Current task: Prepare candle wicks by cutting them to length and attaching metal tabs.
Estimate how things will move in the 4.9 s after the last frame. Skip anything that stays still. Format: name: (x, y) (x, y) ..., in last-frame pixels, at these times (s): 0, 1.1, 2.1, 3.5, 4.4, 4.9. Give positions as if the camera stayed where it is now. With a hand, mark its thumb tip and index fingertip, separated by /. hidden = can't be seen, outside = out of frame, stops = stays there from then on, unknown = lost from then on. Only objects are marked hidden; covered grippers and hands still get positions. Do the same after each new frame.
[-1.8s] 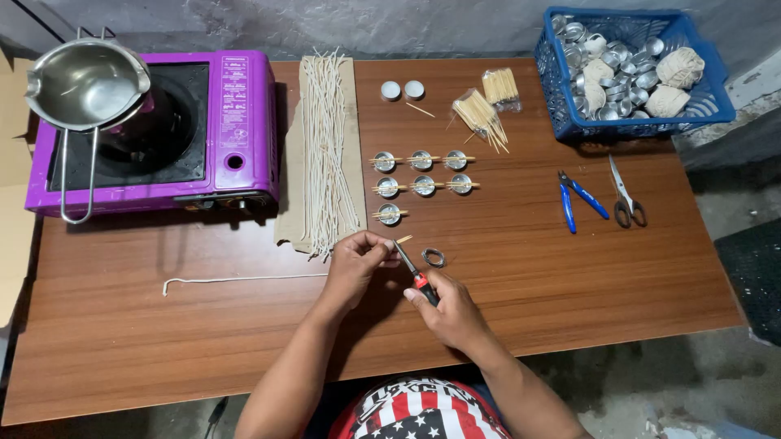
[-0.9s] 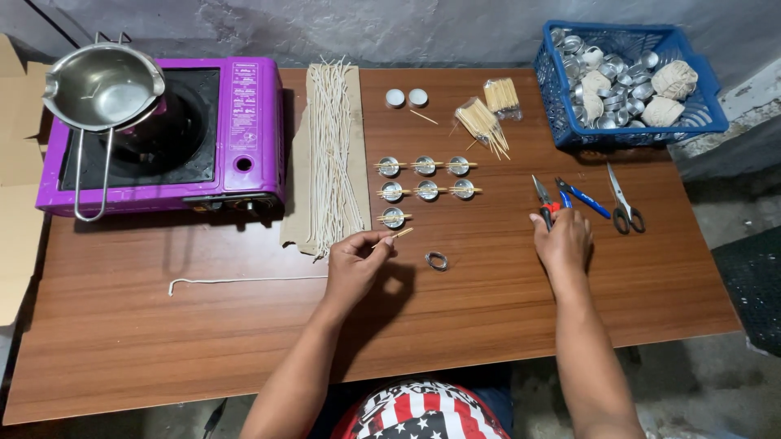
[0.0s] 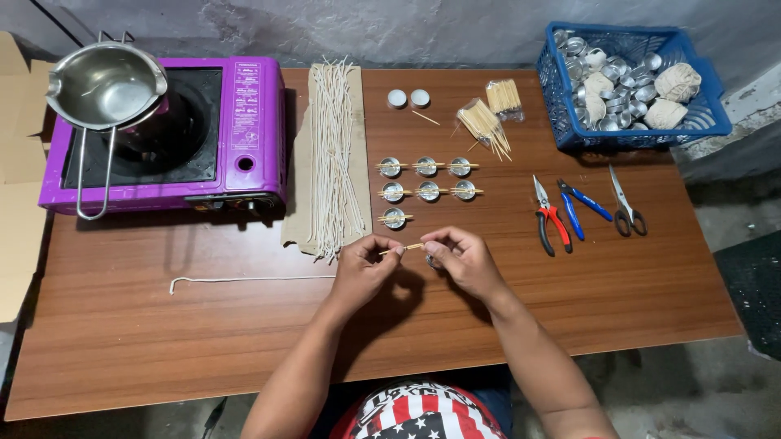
wooden toothpick wick holder: (409, 248) (409, 253) (401, 253) (406, 255) (405, 262) (404, 264)
left hand: (399, 253)/(400, 249) (399, 250)/(402, 252) (390, 253)/(389, 257) (372, 254)/(363, 243) (384, 266)/(369, 257) (386, 270)/(366, 260)
right hand: (427, 245)/(424, 237) (420, 249)/(418, 249) (410, 254)/(406, 251) (419, 254)/(417, 255) (418, 259)/(419, 262) (418, 262)/(419, 264)

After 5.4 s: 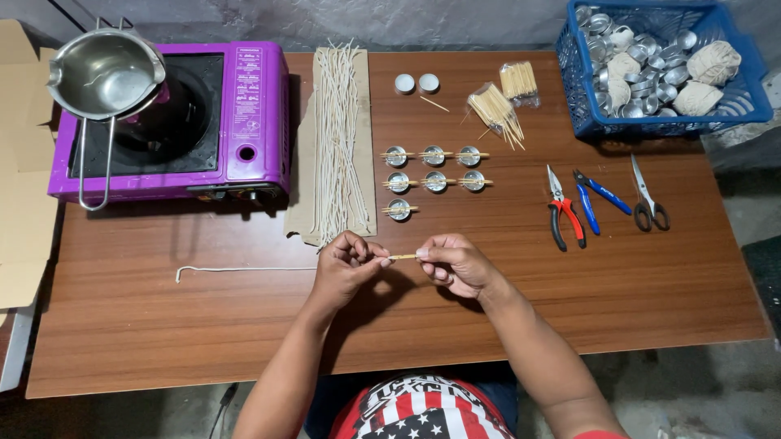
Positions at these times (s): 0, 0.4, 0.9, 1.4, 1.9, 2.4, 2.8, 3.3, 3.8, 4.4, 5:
left hand: (387, 261)/(363, 253) (386, 261)/(359, 253) (386, 257)/(367, 247) (386, 261)/(380, 248) (384, 265)/(373, 255) (390, 266)/(368, 255) (392, 269)/(368, 257) (395, 269)/(371, 258) (396, 269)/(372, 259) (398, 267)/(374, 258) (392, 260)/(391, 251)

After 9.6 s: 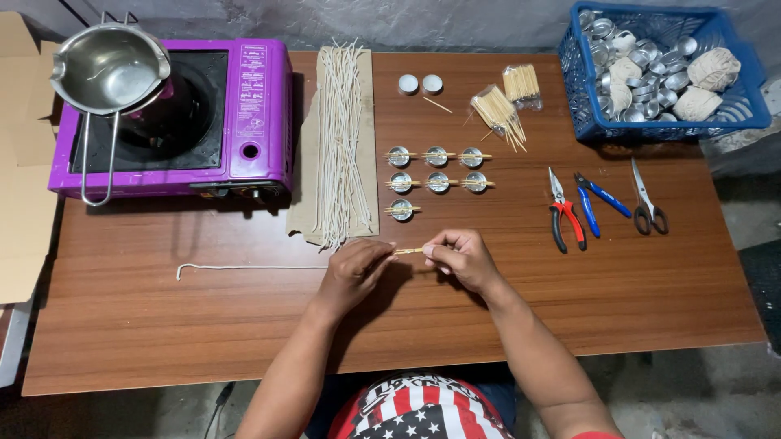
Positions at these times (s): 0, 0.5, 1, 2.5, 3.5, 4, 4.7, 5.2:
aluminum tealight cup: hidden hidden hidden (624, 71) (544, 161) (505, 195) (463, 219) (459, 227)
right hand: (428, 251)/(422, 249) (427, 249)/(428, 254) (424, 253)/(422, 254) (613, 74)/(614, 78) (537, 170)/(538, 144) (490, 205)/(505, 201) (451, 239)/(463, 201) (454, 243)/(463, 203)

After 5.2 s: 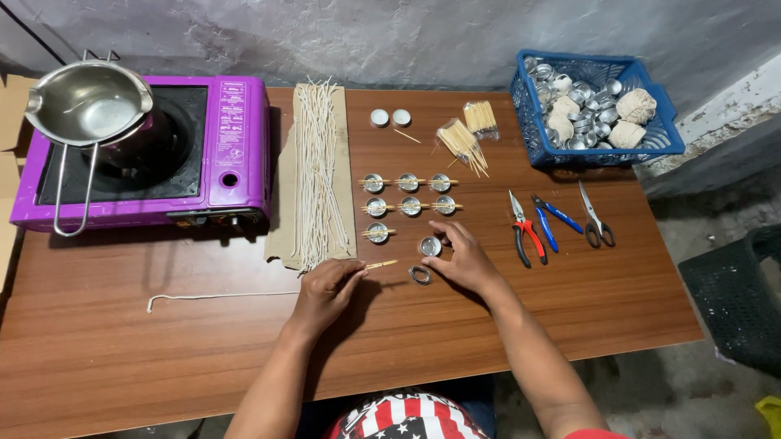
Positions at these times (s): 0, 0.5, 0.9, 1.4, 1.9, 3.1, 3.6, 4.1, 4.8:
wooden toothpick wick holder: (381, 265) (381, 266) (382, 266) (390, 271) (412, 239) (417, 229) stops
short white wick piece: (379, 265) (380, 266) (381, 267) (389, 271) (412, 239) (415, 229) stops
aluminum tealight cup: (430, 246) (415, 231) stops
left hand: (362, 272)/(364, 267) (364, 273)/(366, 267) (364, 274)/(367, 269) (372, 278)/(374, 273) (371, 276)/(369, 272) (372, 282)/(370, 279) (345, 278)/(343, 274) (322, 297)/(321, 288) (317, 294)/(314, 299)
right hand: (425, 262)/(432, 224) (411, 244)/(420, 211) (411, 244)/(419, 212) (404, 271)/(403, 265) (430, 241)/(427, 237) (431, 230)/(428, 224) (447, 249)/(442, 240) (453, 272)/(448, 266) (495, 250)/(493, 245)

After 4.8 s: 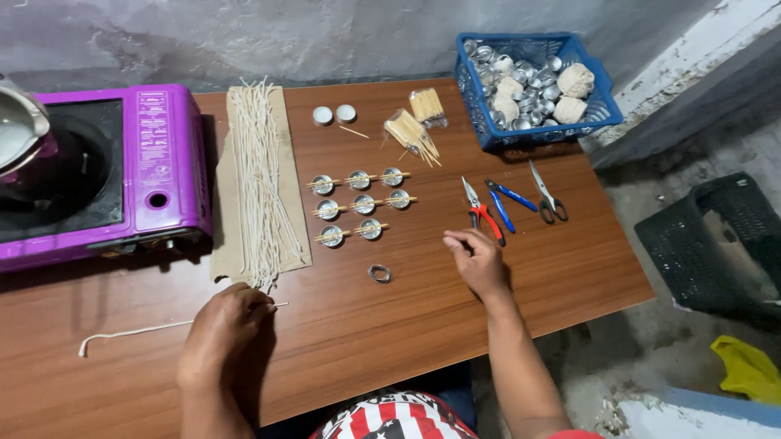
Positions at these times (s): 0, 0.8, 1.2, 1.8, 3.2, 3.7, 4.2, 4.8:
black-handled scissors: (547, 196) (545, 194) (554, 191) (459, 230) (338, 332) (329, 321) stops
long white wick string with hooked end: (187, 323) (200, 324) (202, 329) (218, 329) (213, 346) stops
left hand: (268, 309)/(267, 315) (288, 297)/(285, 303) (292, 294)/(296, 292) (305, 295)/(299, 292) (310, 294)/(303, 293) (311, 296)/(307, 292) (310, 296)/(309, 293) (315, 299)/(309, 298)
right hand: (448, 239)/(446, 235) (542, 205)/(543, 205) (546, 212)/(558, 198) (447, 265)/(451, 231) (341, 354)/(342, 341) (331, 341)/(331, 330) stops

